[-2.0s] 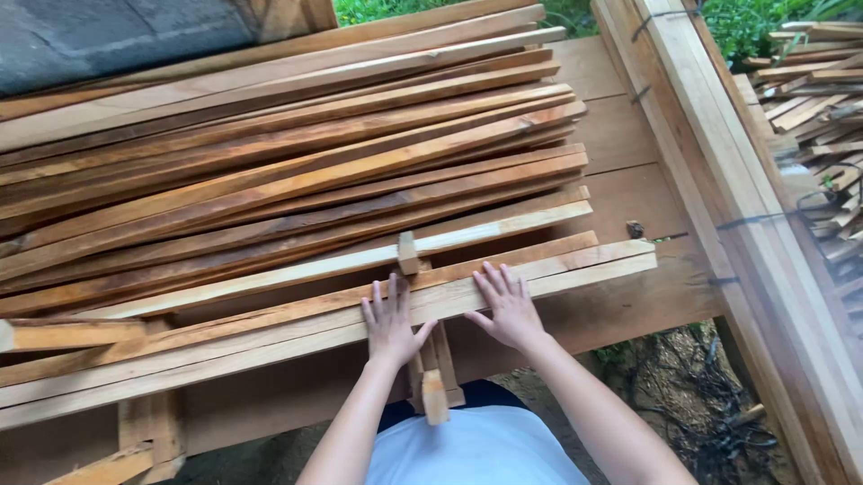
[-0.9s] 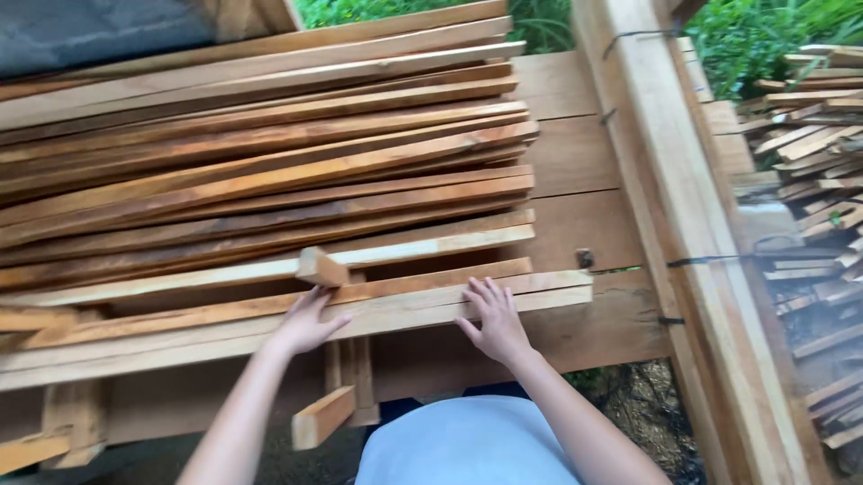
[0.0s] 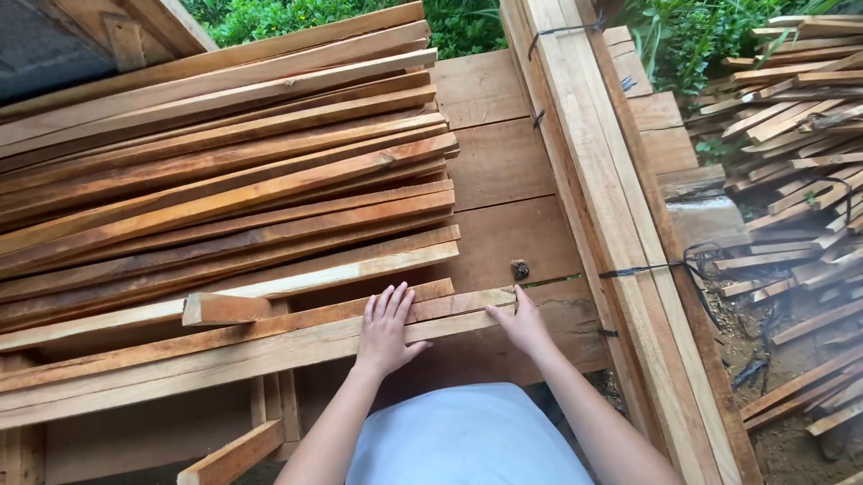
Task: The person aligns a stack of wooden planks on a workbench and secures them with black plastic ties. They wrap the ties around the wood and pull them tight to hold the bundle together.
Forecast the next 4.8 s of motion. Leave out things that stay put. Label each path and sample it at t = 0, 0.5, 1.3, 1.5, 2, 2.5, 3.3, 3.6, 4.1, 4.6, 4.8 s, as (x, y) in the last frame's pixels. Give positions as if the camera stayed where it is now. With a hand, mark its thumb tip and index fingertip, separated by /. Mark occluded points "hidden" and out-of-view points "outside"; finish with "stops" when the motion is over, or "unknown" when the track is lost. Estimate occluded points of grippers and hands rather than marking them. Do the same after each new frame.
orange-brown wooden plank: (169, 348) (174, 342) (178, 342) (181, 336) (200, 332) (181, 337) (174, 330) (176, 336) (177, 339) (188, 325) (193, 334)
long pale plank with chipped end: (135, 376) (125, 372) (116, 371) (119, 365) (142, 358) (137, 362) (129, 354) (136, 358) (118, 362) (129, 348) (135, 360)
pale wooden plank with square end: (144, 392) (134, 388) (125, 388) (128, 381) (150, 374) (145, 378) (137, 370) (144, 374) (127, 380) (137, 366) (143, 376)
left hand: (426, 347)/(412, 291) (422, 350)/(409, 289) (412, 348)/(400, 288) (417, 346)/(409, 285) (448, 327)/(424, 272) (416, 309)/(402, 288) (416, 300)/(410, 284) (416, 302)/(412, 285) (422, 299)/(417, 283) (436, 298)/(429, 284) (437, 299)/(429, 287)
right hand: (488, 310)/(515, 290) (463, 309)/(489, 294) (429, 299)/(431, 297) (438, 297)/(441, 294) (481, 278)/(483, 271) (471, 275)/(477, 271) (473, 281)/(468, 282) (464, 282)/(461, 279) (463, 282)/(460, 279) (475, 276)/(468, 272) (472, 274)/(457, 275)

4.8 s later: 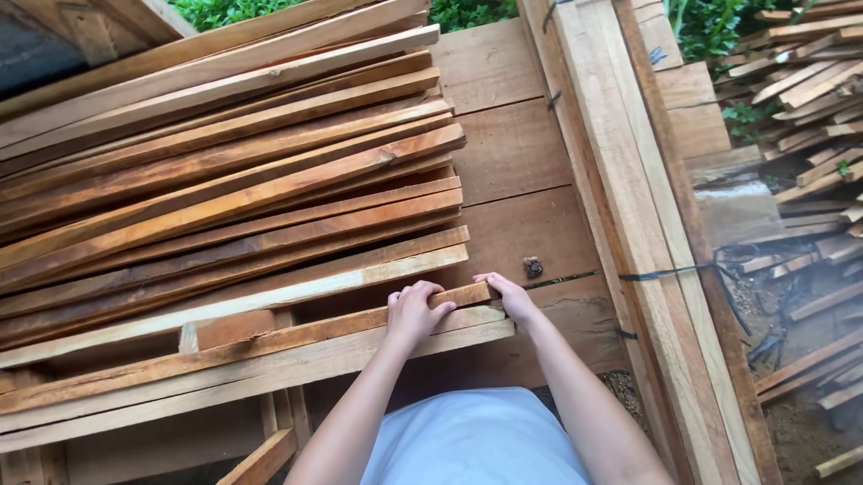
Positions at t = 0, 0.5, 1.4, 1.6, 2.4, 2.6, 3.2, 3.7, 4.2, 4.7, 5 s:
orange-brown wooden plank: (200, 360) (198, 363) (217, 356) (208, 353) (204, 357) stops
left hand: (451, 308)/(443, 294) (463, 319)/(454, 293) (431, 363)/(415, 315) (430, 359)/(413, 313) (452, 356)/(443, 310) (452, 352)/(442, 311) (450, 352)/(442, 311) (458, 353)/(444, 312) (450, 352)/(446, 312) (457, 356)/(449, 313) (456, 343)/(445, 310)
right hand: (488, 282)/(473, 283) (498, 282)/(494, 286) (475, 330)/(479, 315) (501, 310)/(500, 303) (495, 300)/(489, 294) (489, 309)/(494, 300) (483, 312)/(486, 298) (486, 318)/(495, 302) (483, 324)/(482, 312) (483, 312)/(487, 310) (504, 307)/(502, 302)

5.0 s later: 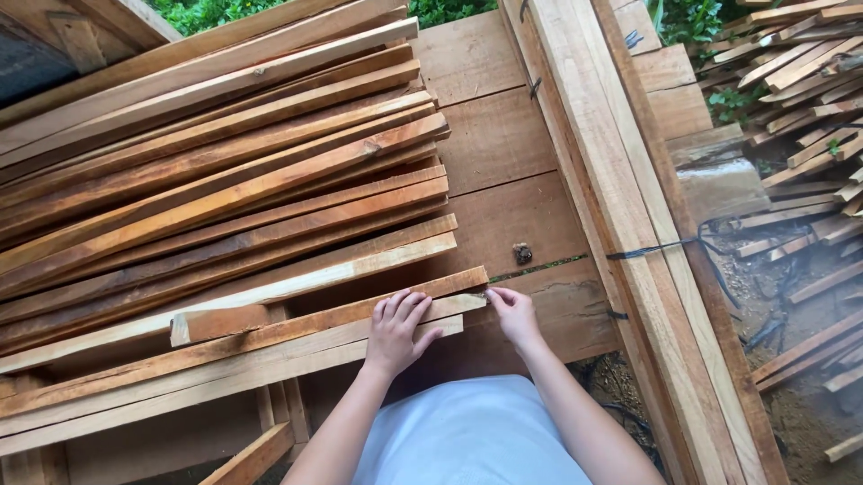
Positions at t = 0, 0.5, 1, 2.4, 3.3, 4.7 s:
pale wooden plank with square end: (135, 408) (131, 409) (131, 409) (126, 415) (120, 422) (134, 414)
left hand: (442, 331)/(429, 299) (435, 316)/(427, 302) (436, 314)/(429, 300) (420, 343)/(406, 317) (413, 347)/(405, 328) (432, 342)/(425, 323)
right hand: (489, 295)/(487, 290) (489, 293)/(489, 288) (494, 289)/(494, 285) (501, 304)/(494, 310) (463, 334)/(467, 311) (527, 276)/(511, 267)

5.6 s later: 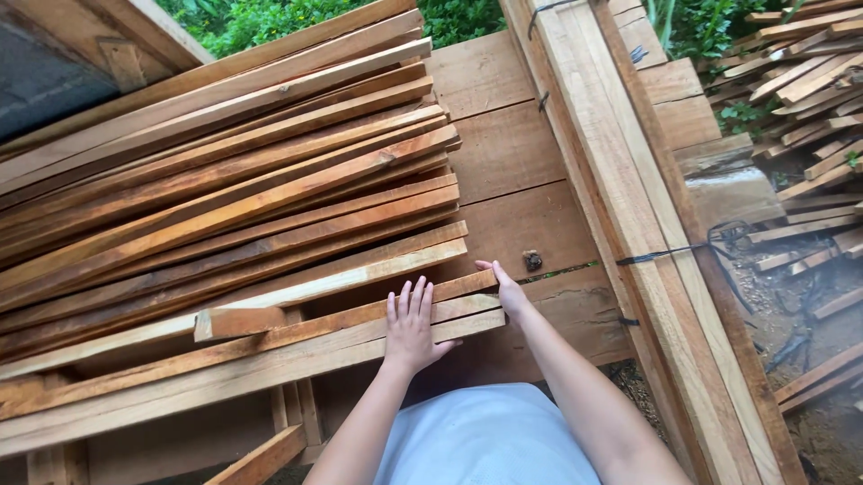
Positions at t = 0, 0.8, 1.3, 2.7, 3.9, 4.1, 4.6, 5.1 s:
orange-brown wooden plank: (210, 356) (214, 354) (218, 350) (181, 352) (158, 359) (156, 366) (140, 361) (120, 373)
long pale plank with chipped end: (154, 391) (158, 389) (162, 383) (100, 392) (85, 398) (83, 403) (60, 398) (44, 411)
pale wooden plank with square end: (163, 407) (167, 405) (171, 400) (130, 401) (121, 409) (127, 412) (85, 411) (91, 421)
left hand: (455, 345)/(430, 285) (461, 343)/(435, 282) (457, 345)/(437, 283) (287, 380)/(275, 328) (151, 418)/(125, 364) (150, 421)/(124, 372) (37, 440)/(62, 441) (20, 452)/(86, 417)
right hand: (496, 260)/(475, 260) (494, 262)/(475, 269) (459, 293)/(460, 282) (335, 367)/(343, 306) (133, 427)/(124, 355) (150, 424)/(127, 361) (51, 386)/(117, 372) (35, 399)/(118, 368)

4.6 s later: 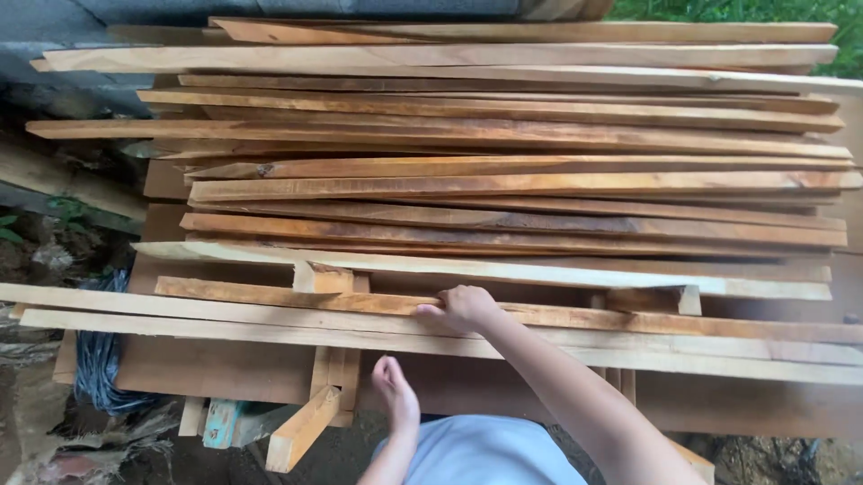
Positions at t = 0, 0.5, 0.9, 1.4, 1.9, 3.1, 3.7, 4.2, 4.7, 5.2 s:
orange-brown wooden plank: (506, 314) (496, 321) (499, 323) (516, 318) (535, 317) (532, 312) (533, 319) (539, 324) (507, 329) (485, 316)
long pale plank with chipped end: (425, 327) (420, 338) (420, 342) (435, 333) (453, 333) (450, 327) (454, 335) (459, 335) (427, 343) (418, 326)
pale wooden plank with square end: (434, 346) (431, 358) (433, 363) (444, 352) (456, 351) (456, 351) (459, 353) (467, 347) (450, 346) (450, 346)
left hand: (388, 362)/(400, 368) (368, 369)/(390, 345) (394, 356)/(419, 347) (432, 355)/(440, 366) (467, 362)/(465, 303) (472, 359)/(460, 303) (477, 362)/(466, 307) (466, 372)/(462, 326) (352, 438)/(364, 429) (269, 354)/(291, 353)
right hand: (417, 312)/(450, 313) (413, 323)/(436, 307) (426, 331)/(449, 312) (442, 327)/(459, 295) (479, 371)/(484, 304) (460, 290)/(497, 313) (476, 299)/(487, 305) (469, 347)/(488, 310) (401, 376)/(397, 350) (278, 337)/(299, 277)

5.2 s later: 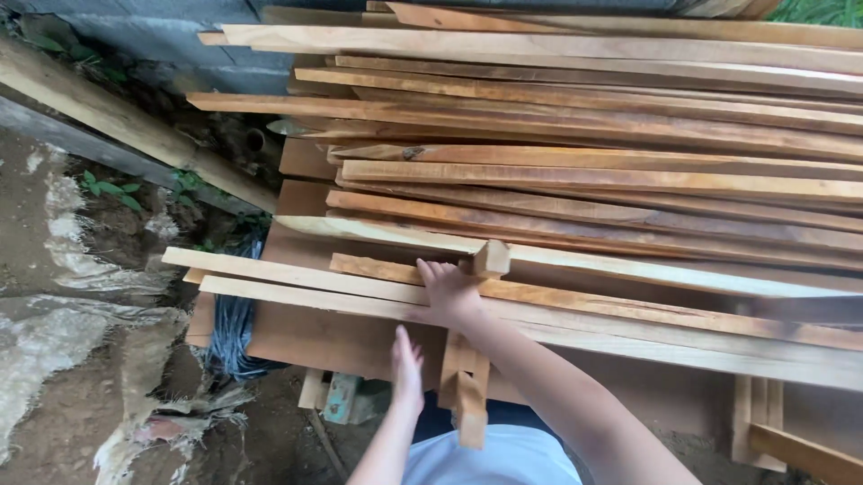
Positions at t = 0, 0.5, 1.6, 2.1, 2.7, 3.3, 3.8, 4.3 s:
orange-brown wooden plank: (641, 314) (607, 317) (559, 309) (551, 309) (561, 320) (514, 318) stops
long pale plank with chipped end: (553, 318) (515, 319) (485, 317) (481, 318) (490, 320) (460, 318) stops
pale wooden plank with square end: (564, 338) (534, 344) (504, 341) (497, 338) (504, 340) (466, 338) stops
black plastic tie: hidden hidden hidden hidden hidden hidden (250, 336) (273, 351)
left hand: (399, 332)/(404, 334) (364, 289)/(395, 301) (353, 292)/(372, 311) (350, 295)/(370, 317) (357, 317)/(356, 331) (256, 349)/(256, 347) (228, 340)/(207, 336) (236, 334)/(224, 335)
right hand: (405, 315)/(424, 257) (397, 306)/(411, 285) (336, 280)/(376, 279) (336, 289)/(375, 283) (356, 297)/(376, 276) (230, 331)/(238, 323) (240, 327)/(264, 328) (276, 345)/(274, 351)

